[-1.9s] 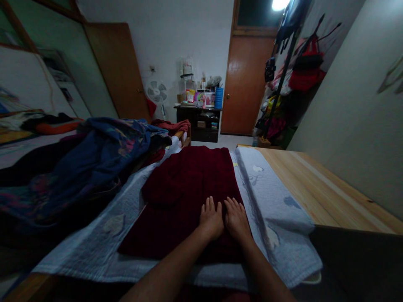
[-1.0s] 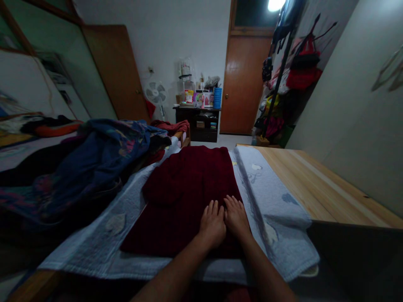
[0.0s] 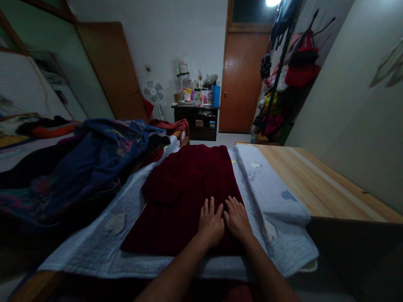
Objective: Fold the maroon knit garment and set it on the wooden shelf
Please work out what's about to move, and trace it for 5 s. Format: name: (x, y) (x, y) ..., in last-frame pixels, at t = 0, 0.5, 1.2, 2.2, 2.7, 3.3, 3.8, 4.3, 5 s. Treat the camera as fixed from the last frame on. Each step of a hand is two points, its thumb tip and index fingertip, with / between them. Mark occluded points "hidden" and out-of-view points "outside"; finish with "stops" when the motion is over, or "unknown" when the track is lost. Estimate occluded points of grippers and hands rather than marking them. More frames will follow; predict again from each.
left hand: (222, 219)/(222, 204) (223, 222)/(222, 204) (223, 221)/(222, 204) (227, 222)/(224, 206) (226, 222)/(224, 207) (226, 222)/(224, 207) (227, 222)/(226, 207) (226, 219)/(225, 213) (220, 173)/(223, 166)
right hand: (226, 212)/(225, 201) (231, 214)/(227, 204) (230, 207)/(226, 200) (230, 208)/(232, 197) (229, 199)/(232, 189) (223, 188)/(229, 179) (222, 182)/(228, 175) (222, 177)/(226, 172) (224, 177)/(227, 171)

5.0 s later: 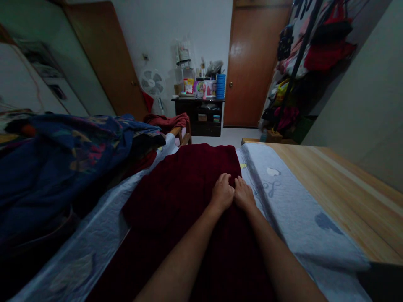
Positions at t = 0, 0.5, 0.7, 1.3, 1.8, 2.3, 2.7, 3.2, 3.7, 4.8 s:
maroon knit garment: (191, 218) (191, 218) (191, 218) (191, 218) (191, 218) (191, 218) (191, 218) (191, 218) (191, 218) (186, 201)
left hand: (228, 186)/(232, 175) (230, 188)/(231, 176) (227, 185)/(229, 175) (224, 185)/(226, 172) (221, 184)/(222, 171) stops
right hand: (232, 188)/(235, 179) (232, 187)/(235, 178) (232, 187)/(235, 178) (231, 178)/(234, 171) (230, 164)/(229, 159) (226, 163)/(230, 158) (224, 161)/(229, 156) (223, 159)/(229, 152) (227, 156)/(231, 151) (231, 152)/(230, 150)

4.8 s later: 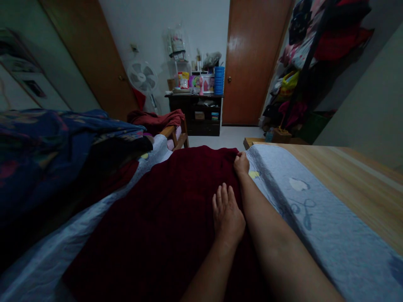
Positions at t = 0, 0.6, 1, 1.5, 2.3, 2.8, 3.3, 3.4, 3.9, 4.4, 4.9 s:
right hand: (238, 157)/(237, 154) (235, 159)/(232, 152) (230, 160)/(232, 155) (228, 158)/(231, 147) (222, 159)/(227, 151) (223, 159)/(227, 154) (223, 157)/(229, 150) (226, 156)/(231, 147) (226, 156)/(228, 153) (229, 164)/(231, 152) (224, 173)/(229, 165)

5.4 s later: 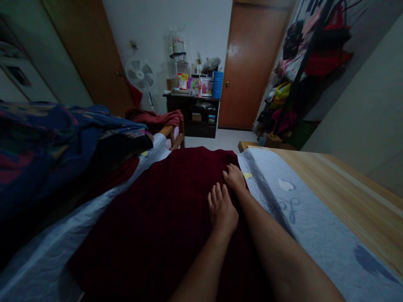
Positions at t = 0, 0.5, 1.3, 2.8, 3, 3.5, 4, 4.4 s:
right hand: (225, 171)/(226, 166) (226, 178)/(224, 172) (212, 173)/(219, 165) (228, 179)/(228, 173) (231, 186)/(231, 178) (235, 202)/(236, 189) (236, 221)/(239, 205) (238, 241)/(241, 219)

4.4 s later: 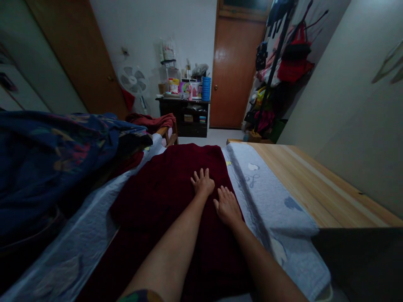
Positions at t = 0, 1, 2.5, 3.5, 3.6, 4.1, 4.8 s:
maroon knit garment: (181, 215) (181, 215) (181, 215) (181, 215) (181, 215) (189, 212) (192, 213)
left hand: (210, 180)/(207, 169) (210, 199)/(212, 190) (215, 232)/(213, 213) (209, 249)/(212, 228) (202, 249)/(205, 229) (145, 218)/(134, 206) (172, 205)/(172, 190)
right hand: (215, 200)/(219, 189) (219, 208)/(219, 195) (222, 236)/(221, 217) (219, 230)/(219, 215) (213, 226)/(213, 209) (210, 228)/(209, 213) (186, 207)/(183, 185)

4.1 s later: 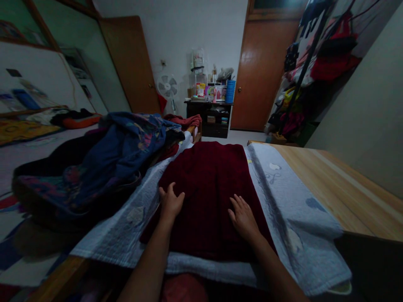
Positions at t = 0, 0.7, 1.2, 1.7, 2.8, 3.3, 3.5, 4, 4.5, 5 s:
maroon knit garment: (210, 200) (210, 200) (210, 201) (213, 202) (225, 199) stops
left hand: (182, 192)/(174, 183) (202, 185)/(202, 174) (173, 200)/(172, 189) unknown
right hand: (230, 210)/(230, 198) (211, 191)/(209, 173) (225, 173)/(219, 166) (233, 166)/(232, 157) unknown

